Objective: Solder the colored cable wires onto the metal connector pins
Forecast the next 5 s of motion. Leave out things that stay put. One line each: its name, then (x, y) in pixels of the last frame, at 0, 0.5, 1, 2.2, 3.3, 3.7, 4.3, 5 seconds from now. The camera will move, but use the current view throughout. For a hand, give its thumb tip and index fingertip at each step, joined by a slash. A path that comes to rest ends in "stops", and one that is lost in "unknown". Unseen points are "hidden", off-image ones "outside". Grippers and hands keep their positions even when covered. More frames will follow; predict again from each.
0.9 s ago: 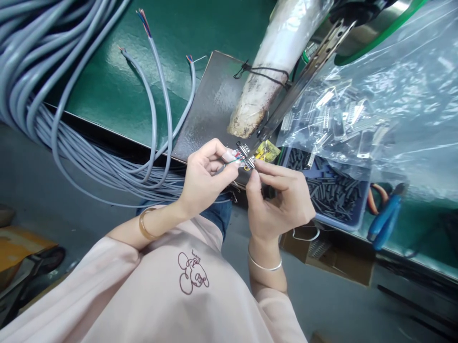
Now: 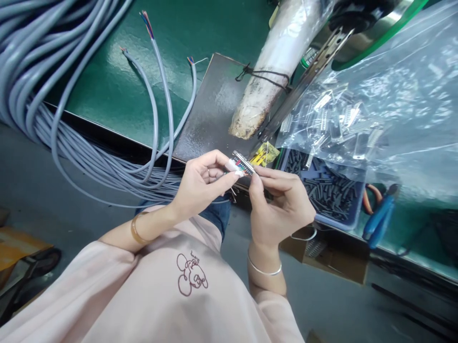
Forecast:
metal multi-pin connector: (244, 163) (244, 157) (243, 153) (244, 155) (247, 153) (245, 162) (245, 160) (248, 157)
grey cable with colored wires: (230, 171) (229, 164) (229, 161) (229, 162) (230, 162) (228, 171) (230, 166) (231, 162)
left hand: (245, 177)/(232, 175) (242, 168)/(231, 170) (245, 167)/(233, 168) (240, 165)/(231, 168) (242, 164)/(233, 169) (235, 174)/(231, 177) (239, 171)/(231, 171) (241, 165)/(234, 168)
right hand: (250, 176)/(254, 183) (247, 173)/(251, 183) (247, 171)/(252, 178) (249, 171)/(253, 181) (244, 172)/(251, 181) (296, 188)/(315, 179) (247, 176)/(251, 185) (244, 172)/(250, 182)

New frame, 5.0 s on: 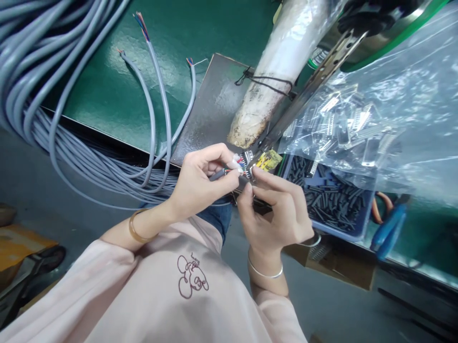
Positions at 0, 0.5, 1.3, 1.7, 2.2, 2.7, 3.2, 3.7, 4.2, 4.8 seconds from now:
metal multi-pin connector: (248, 166) (251, 203) (260, 200) (239, 212) (245, 196) (241, 192) (251, 198) (241, 181) (245, 165) (246, 162)
grey cable with colored wires: (230, 171) (232, 198) (236, 211) (219, 213) (224, 210) (226, 210) (229, 206) (224, 186) (229, 173) (230, 169)
thin solder wire piece: hidden hidden hidden (267, 167) hidden hidden hidden (276, 181) (271, 160) (266, 160)
left hand: (240, 174)/(232, 177) (248, 202)/(234, 200) (237, 216)/(239, 214) (230, 221)/(218, 223) (227, 213)/(221, 217) (235, 216)/(234, 217) (243, 217)/(233, 216) (242, 195)/(220, 189) (242, 181)/(222, 176) (242, 178)/(225, 177)
right hand: (244, 181)/(249, 193) (247, 204)/(250, 218) (265, 190)/(275, 203) (239, 197)/(249, 206) (245, 211)/(246, 206) (240, 212)/(241, 218) (249, 205)/(243, 192) (297, 212)/(323, 208) (246, 188)/(249, 195) (248, 182)/(250, 191)

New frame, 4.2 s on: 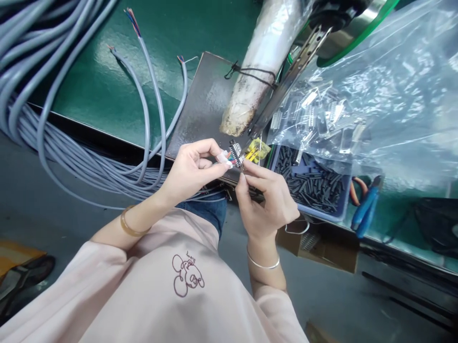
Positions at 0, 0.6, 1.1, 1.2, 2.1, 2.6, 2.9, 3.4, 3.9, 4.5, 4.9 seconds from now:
metal multi-pin connector: (237, 154) (238, 151) (238, 150) (237, 152) (236, 154) (239, 197) (261, 264) (244, 191) (247, 191) (247, 191) (244, 189)
grey cable with colored wires: (223, 162) (224, 158) (223, 156) (222, 158) (220, 159) (222, 200) (243, 257) (228, 193) (231, 195) (228, 198) (227, 196)
thin solder wire piece: (260, 148) (256, 148) hidden hidden hidden (323, 171) (308, 168) (282, 164) (257, 160) stops
left hand: (235, 169)/(216, 166) (235, 167)/(219, 166) (234, 163)/(219, 163) (232, 165)/(218, 165) (229, 166)/(221, 166) (223, 208)/(232, 208) (247, 263)/(240, 255) (240, 205)/(234, 198) (239, 200)/(238, 200) (229, 210)/(227, 193) (237, 208)/(228, 206)
right hand: (239, 176)/(241, 182) (241, 171)/(242, 178) (238, 169)/(242, 175) (237, 169)/(244, 180) (235, 171)/(241, 181) (312, 177)/(313, 189) unknown

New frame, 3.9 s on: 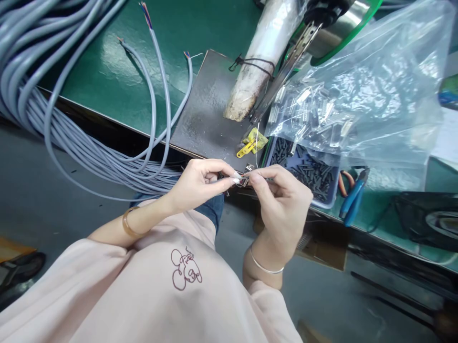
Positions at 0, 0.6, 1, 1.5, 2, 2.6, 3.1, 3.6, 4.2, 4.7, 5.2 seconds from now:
metal multi-pin connector: (247, 174) (247, 174) (244, 171) (232, 156) (240, 142) (242, 134) (239, 144) (236, 152) (239, 135) (236, 140) (236, 138)
grey cable with colored wires: (232, 178) (229, 180) (228, 177) (218, 163) (226, 148) (226, 140) (223, 151) (221, 154) (226, 142) (222, 149) (221, 147)
thin solder wire piece: (257, 145) (255, 146) (254, 146) (270, 154) hidden hidden hidden hidden hidden hidden hidden
left hand: (239, 182)/(238, 184) (230, 190)/(228, 176) (237, 187)/(229, 186) (228, 174)/(216, 169) (235, 156)/(224, 150) (238, 149)/(226, 144) (234, 159)/(225, 155) (233, 158)/(225, 159) (234, 146)/(230, 147) (230, 152)/(226, 154) (228, 153)/(223, 152)
right hand: (250, 173)/(248, 183) (247, 179)/(248, 167) (244, 178)/(240, 166) (287, 180)/(304, 166) (245, 160)/(249, 164) (244, 151)/(242, 152) (242, 158)/(245, 163) (291, 172)/(326, 154) (245, 156)/(247, 158) (241, 159)/(245, 165) (240, 153)/(242, 157)

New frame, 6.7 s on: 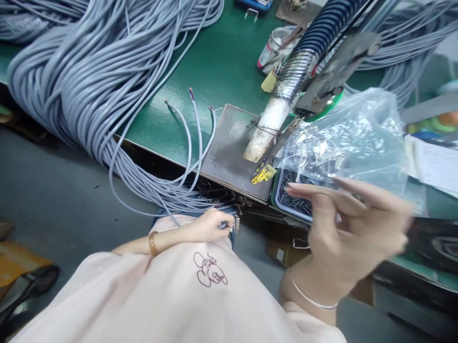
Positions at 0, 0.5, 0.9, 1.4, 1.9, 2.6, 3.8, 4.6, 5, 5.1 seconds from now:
metal multi-pin connector: (236, 224) (233, 213) (233, 212) hidden hidden hidden hidden hidden hidden hidden
grey cable with colored wires: (225, 225) (218, 219) (218, 219) hidden hidden hidden hidden hidden hidden hidden
grey cable with colored wires: (194, 101) (194, 101) (194, 101) (192, 97) (247, 164) (246, 188) (255, 199) (250, 196) (241, 189) (238, 189)
metal multi-pin connector: hidden hidden hidden hidden (321, 187) (313, 198) (266, 187) (262, 189) (291, 186) (293, 189)
thin solder wire piece: hidden (345, 200) (321, 197) hidden hidden hidden hidden hidden hidden hidden
left hand: (226, 231)/(229, 233) (217, 230)/(229, 221) (203, 243)/(219, 217) (201, 121)/(192, 97) (249, 170)/(243, 158) (254, 194)/(242, 188) (269, 210)/(255, 200) (262, 200)/(249, 199) (253, 193)/(242, 195) (251, 190)/(237, 191)
right hand: (297, 194)/(309, 187) (316, 199)/(324, 206) (322, 197)/(328, 204) (295, 175)/(299, 178) (318, 188)/(332, 196) (306, 199)/(313, 211) (262, 197)/(263, 200) (262, 199)/(259, 198) (290, 200)/(287, 200) (289, 199)/(289, 200)

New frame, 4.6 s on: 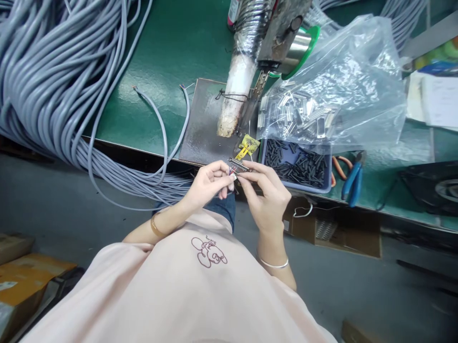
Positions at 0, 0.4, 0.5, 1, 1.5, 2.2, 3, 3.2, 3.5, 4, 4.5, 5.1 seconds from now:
grey cable with colored wires: (228, 175) (217, 170) (214, 171) (219, 163) (220, 155) (221, 154) (217, 162) (218, 161) (220, 156) (222, 155) (226, 164) (229, 173)
metal multi-pin connector: (240, 166) (269, 157) (272, 160) (240, 162) (237, 154) (236, 155) (236, 165) (237, 161) (237, 153) (235, 151) (240, 160) (238, 166)
left hand: (240, 177)/(230, 178) (230, 172)/(222, 176) (227, 169)/(216, 173) (234, 165)/(222, 168) (232, 158)/(220, 161) (232, 158)/(220, 161) (235, 166)/(219, 169) (234, 163)/(218, 167) (234, 158)/(222, 161) (232, 157)/(225, 161) (234, 171)/(228, 162) (237, 180)/(235, 165)
right hand: (242, 177)/(238, 176) (270, 172)/(267, 173) (269, 172)/(268, 172) (245, 171)/(249, 179) (240, 166)/(243, 173) (241, 166)/(243, 174) (254, 169)/(256, 175) (241, 171)/(243, 177) (240, 165)/(243, 172) (238, 162)/(241, 169) (243, 166)/(245, 172) (236, 175)/(236, 178)

